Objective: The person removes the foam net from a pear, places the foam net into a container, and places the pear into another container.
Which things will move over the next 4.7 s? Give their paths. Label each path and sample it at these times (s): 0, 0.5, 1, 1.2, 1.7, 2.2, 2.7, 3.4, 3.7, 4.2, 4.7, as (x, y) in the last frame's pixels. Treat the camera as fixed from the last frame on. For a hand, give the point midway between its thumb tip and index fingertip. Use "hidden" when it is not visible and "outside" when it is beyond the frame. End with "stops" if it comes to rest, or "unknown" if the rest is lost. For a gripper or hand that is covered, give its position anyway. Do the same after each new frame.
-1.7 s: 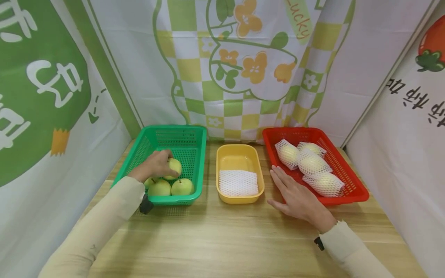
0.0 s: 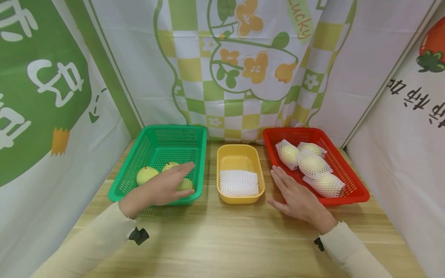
yellow-green pear: (312, 164) (312, 164) (312, 164) (312, 164) (310, 161) (309, 159) (307, 161) (305, 159) (305, 153) (297, 141) (268, 165)
white foam net: (314, 164) (314, 164) (314, 164) (314, 164) (310, 161) (307, 159) (304, 161) (303, 158) (303, 152) (294, 141) (264, 164)
left hand: (189, 176) (198, 190) stops
right hand: (263, 185) (263, 185) (263, 185) (264, 183) (285, 158) (301, 163) (299, 169) (299, 167) (299, 162) (293, 150) (265, 169)

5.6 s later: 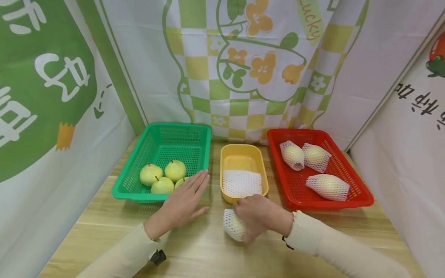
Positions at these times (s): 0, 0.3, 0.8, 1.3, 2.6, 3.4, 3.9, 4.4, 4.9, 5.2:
yellow-green pear: (238, 225) (241, 226) (241, 222) (243, 222) (240, 221) (222, 218) (219, 222) (214, 222) stops
white foam net: (234, 224) (237, 225) (239, 222) (244, 222) (242, 223) (240, 220) (243, 223) (260, 206) (253, 164) (248, 157)
right hand: (236, 224) (238, 224) (239, 220) (242, 218) (242, 221) (240, 215) (236, 220) (253, 202) (247, 163) (243, 155)

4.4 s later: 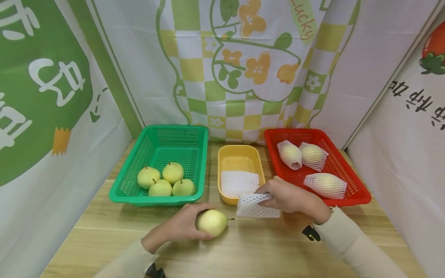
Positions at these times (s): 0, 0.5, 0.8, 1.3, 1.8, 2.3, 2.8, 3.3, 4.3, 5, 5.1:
yellow-green pear: (212, 223) (213, 224) (213, 223) (212, 224) (212, 224) (212, 225) (212, 224) (214, 224) (215, 227) (210, 208) (206, 202)
white foam net: (257, 206) (250, 164) (245, 157) (241, 159) (235, 164) (237, 162) stops
left hand: (209, 221) (209, 221) (209, 221) (209, 222) (209, 222) (209, 223) (209, 222) (210, 221) (210, 226) (209, 208) (206, 201)
right hand: (250, 203) (244, 164) (240, 156) (235, 158) (229, 165) (230, 159) (237, 148) (253, 158) (267, 189) stops

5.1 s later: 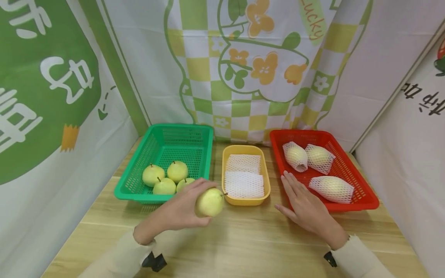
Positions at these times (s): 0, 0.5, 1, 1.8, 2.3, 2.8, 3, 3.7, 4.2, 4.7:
yellow-green pear: (210, 202) (178, 160) (165, 145) (164, 157) (163, 159) stops
left hand: (210, 202) (179, 160) (165, 143) (162, 155) (161, 155) (166, 145) (172, 149) (200, 184) (204, 192) (205, 192)

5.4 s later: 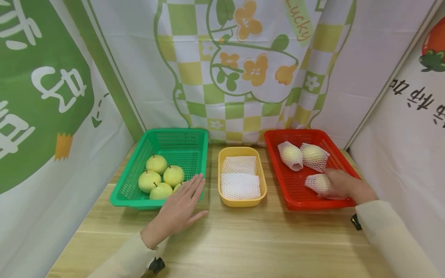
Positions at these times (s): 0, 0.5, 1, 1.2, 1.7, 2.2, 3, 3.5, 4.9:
yellow-green pear: (325, 184) (324, 183) (318, 172) (310, 167) (277, 184) (249, 214) (242, 229) (246, 229) (245, 228)
white foam net: (320, 184) (319, 183) (314, 171) (305, 166) (274, 183) (245, 214) (238, 229) (242, 230) (248, 227)
right hand: (311, 182) (313, 183) (307, 172) (300, 168) (270, 183) (244, 212) (236, 227) (240, 227) (240, 226)

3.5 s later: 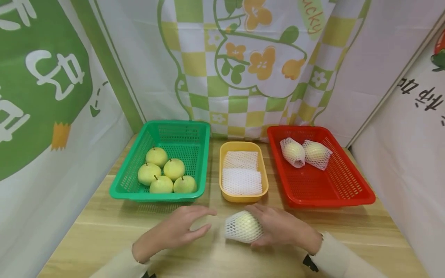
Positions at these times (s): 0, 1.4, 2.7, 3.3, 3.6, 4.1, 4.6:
yellow-green pear: (248, 226) (247, 225) (234, 223) (217, 225) stops
white foam net: (244, 227) (251, 225) (246, 224) (263, 201) (256, 170) (244, 156) (240, 158)
left hand: (208, 217) (240, 227) (226, 223) (212, 221) stops
right hand: (241, 224) (241, 223) (249, 223) (265, 199) (261, 172) (246, 155) (243, 155)

